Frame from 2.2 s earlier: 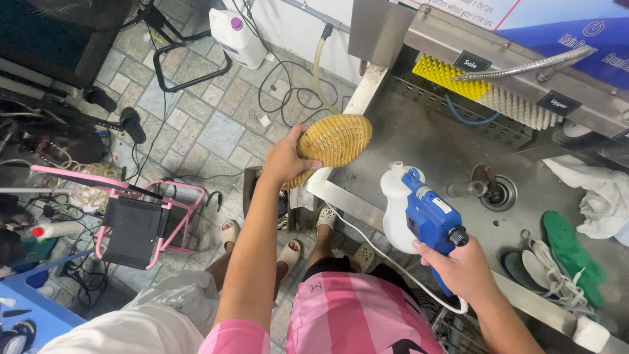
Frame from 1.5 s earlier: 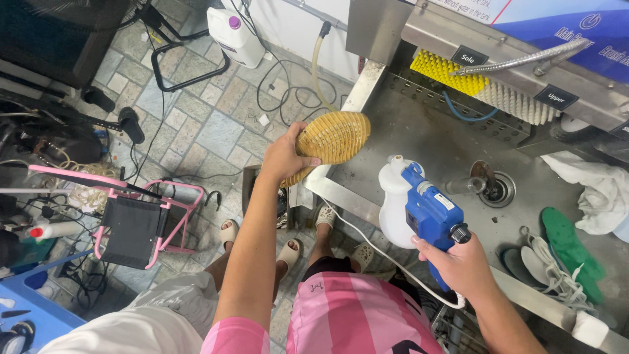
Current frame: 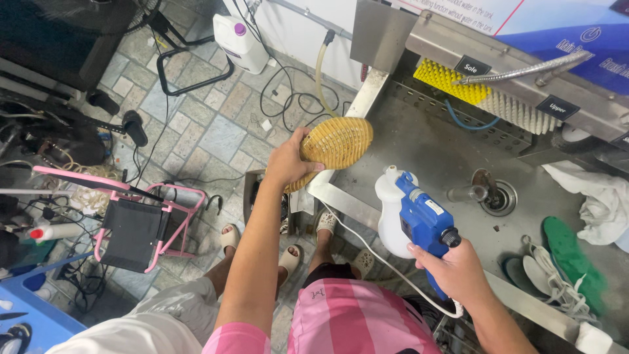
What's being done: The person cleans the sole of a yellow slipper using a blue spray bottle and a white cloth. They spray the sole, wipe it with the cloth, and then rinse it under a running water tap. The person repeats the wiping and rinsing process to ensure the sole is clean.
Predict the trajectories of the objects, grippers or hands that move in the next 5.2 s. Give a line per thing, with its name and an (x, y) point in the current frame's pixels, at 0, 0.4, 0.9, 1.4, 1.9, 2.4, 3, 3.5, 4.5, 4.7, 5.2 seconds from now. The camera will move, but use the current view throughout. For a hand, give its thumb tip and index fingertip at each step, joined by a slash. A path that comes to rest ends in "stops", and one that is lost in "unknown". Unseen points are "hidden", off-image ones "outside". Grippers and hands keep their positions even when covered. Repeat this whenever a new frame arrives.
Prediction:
blue spray gun with white bottle: (417, 217) (416, 214) (416, 212) (412, 216) (412, 211) (410, 217) (410, 217) (404, 225) (407, 214) (403, 217) (405, 208)
right hand: (413, 249)/(416, 244) (412, 247)/(415, 240) (412, 245)/(416, 243) (409, 248)/(412, 244) (409, 245)/(413, 241) (408, 249)/(412, 247) (407, 250)/(412, 247) (402, 255)/(406, 250) (403, 246)/(406, 241) (401, 246)/(405, 237) (403, 241)/(406, 237)

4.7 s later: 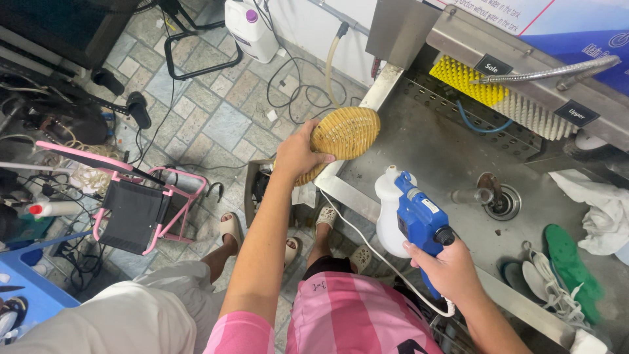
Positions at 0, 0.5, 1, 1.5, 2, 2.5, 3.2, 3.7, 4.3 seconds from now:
blue spray gun with white bottle: (413, 216) (416, 208) (417, 206) (412, 222) (403, 224) (401, 218) (403, 210) (402, 211) (401, 205)
right hand: (408, 246)/(413, 237) (410, 241)/(414, 238) (409, 239)/(414, 233) (408, 253)/(415, 243) (396, 254)/(400, 248) (392, 248)/(399, 238) (395, 240)/(402, 233) (394, 240)/(401, 233) (393, 235)/(400, 230)

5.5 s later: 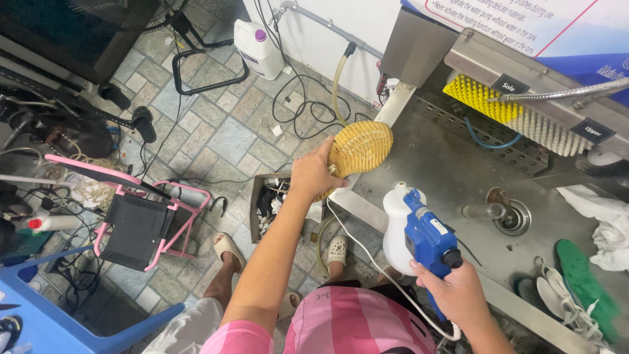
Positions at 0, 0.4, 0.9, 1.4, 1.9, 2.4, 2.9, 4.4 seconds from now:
right hand: (415, 267)/(419, 262) (415, 266)/(420, 261) (413, 261)/(419, 253) (412, 257)/(420, 248) (413, 263)/(421, 253) (413, 274)/(418, 268) (412, 273)/(416, 267) (410, 256)/(416, 251)

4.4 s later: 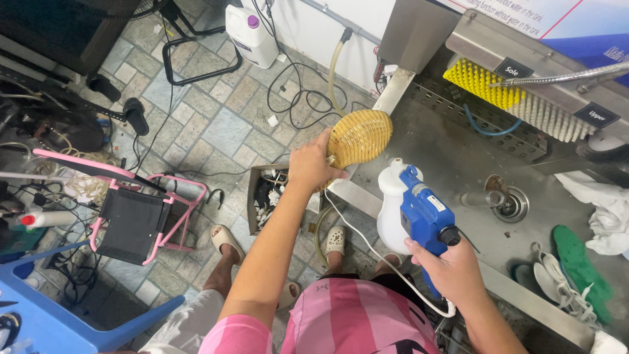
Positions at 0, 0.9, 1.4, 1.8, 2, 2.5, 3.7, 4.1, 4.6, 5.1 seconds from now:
sneaker with yellow sole: (350, 148) (357, 134) (362, 132) (365, 137) stops
blue spray gun with white bottle: (418, 212) (471, 256) (444, 243) (421, 225) (426, 222) (424, 223) (423, 215) (416, 217) stops
left hand: (344, 181)/(329, 127) (352, 143)/(373, 122) (352, 157)/(349, 110) (352, 164)/(355, 116) (352, 164)/(354, 117) (352, 163)/(353, 116) (352, 166)/(353, 115) stops
right hand: (410, 244)/(416, 239) (453, 284)/(459, 274) (434, 278)/(434, 267) (414, 258)/(418, 257) (418, 253)/(422, 244) (416, 254)/(420, 248) (414, 247)/(419, 240) (409, 251)/(413, 247) stops

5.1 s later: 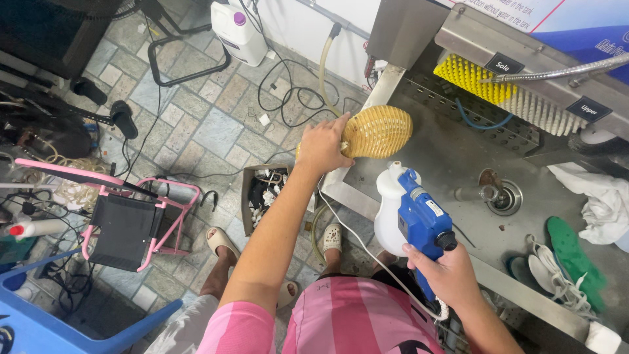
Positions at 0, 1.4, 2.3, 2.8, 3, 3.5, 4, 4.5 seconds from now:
sneaker with yellow sole: (360, 137) (359, 135) (377, 111) (320, 125) (286, 136) (323, 151) (350, 183) (356, 179)
blue spray gun with white bottle: (415, 215) (424, 221) (500, 250) (476, 186) (443, 141) (421, 143) (430, 149) (453, 170)
left hand: (350, 167)/(346, 112) (347, 160)/(345, 116) (366, 144)/(345, 100) (338, 154)/(286, 131) (302, 136)/(288, 128) (311, 159)/(318, 153) (347, 197)/(355, 203) (351, 205)/(352, 157)
right hand: (408, 249)/(411, 246) (417, 256)/(420, 251) (497, 283)/(493, 264) (470, 221)/(464, 207) (431, 184)/(427, 166) (398, 174)/(413, 147) (409, 178)/(422, 158) (435, 203)/(441, 185)

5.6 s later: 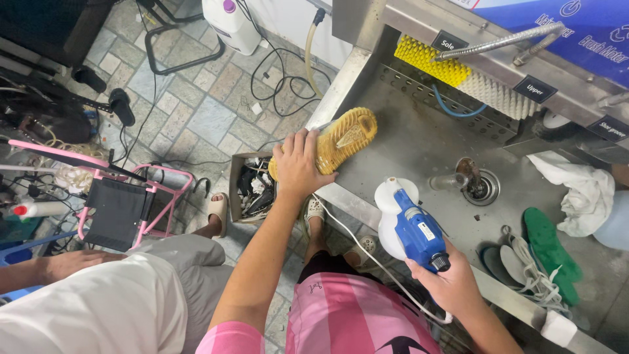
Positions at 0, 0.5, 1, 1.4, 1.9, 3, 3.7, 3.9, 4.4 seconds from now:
blue spray gun with white bottle: (412, 226) (417, 227) (419, 227) (419, 229) (423, 234) (430, 232) (425, 230) stops
left hand: (333, 177)/(314, 129) (333, 178)/(315, 129) (334, 176)/(314, 129) (334, 176)/(314, 129) (330, 178)/(315, 132) (319, 181)/(316, 131) stops
right hand: (411, 263)/(414, 249) (417, 264)/(421, 256) (420, 265)/(422, 253) (420, 267)/(424, 260) (422, 271)/(424, 269) (428, 271)/(429, 268) (424, 267)/(425, 264) stops

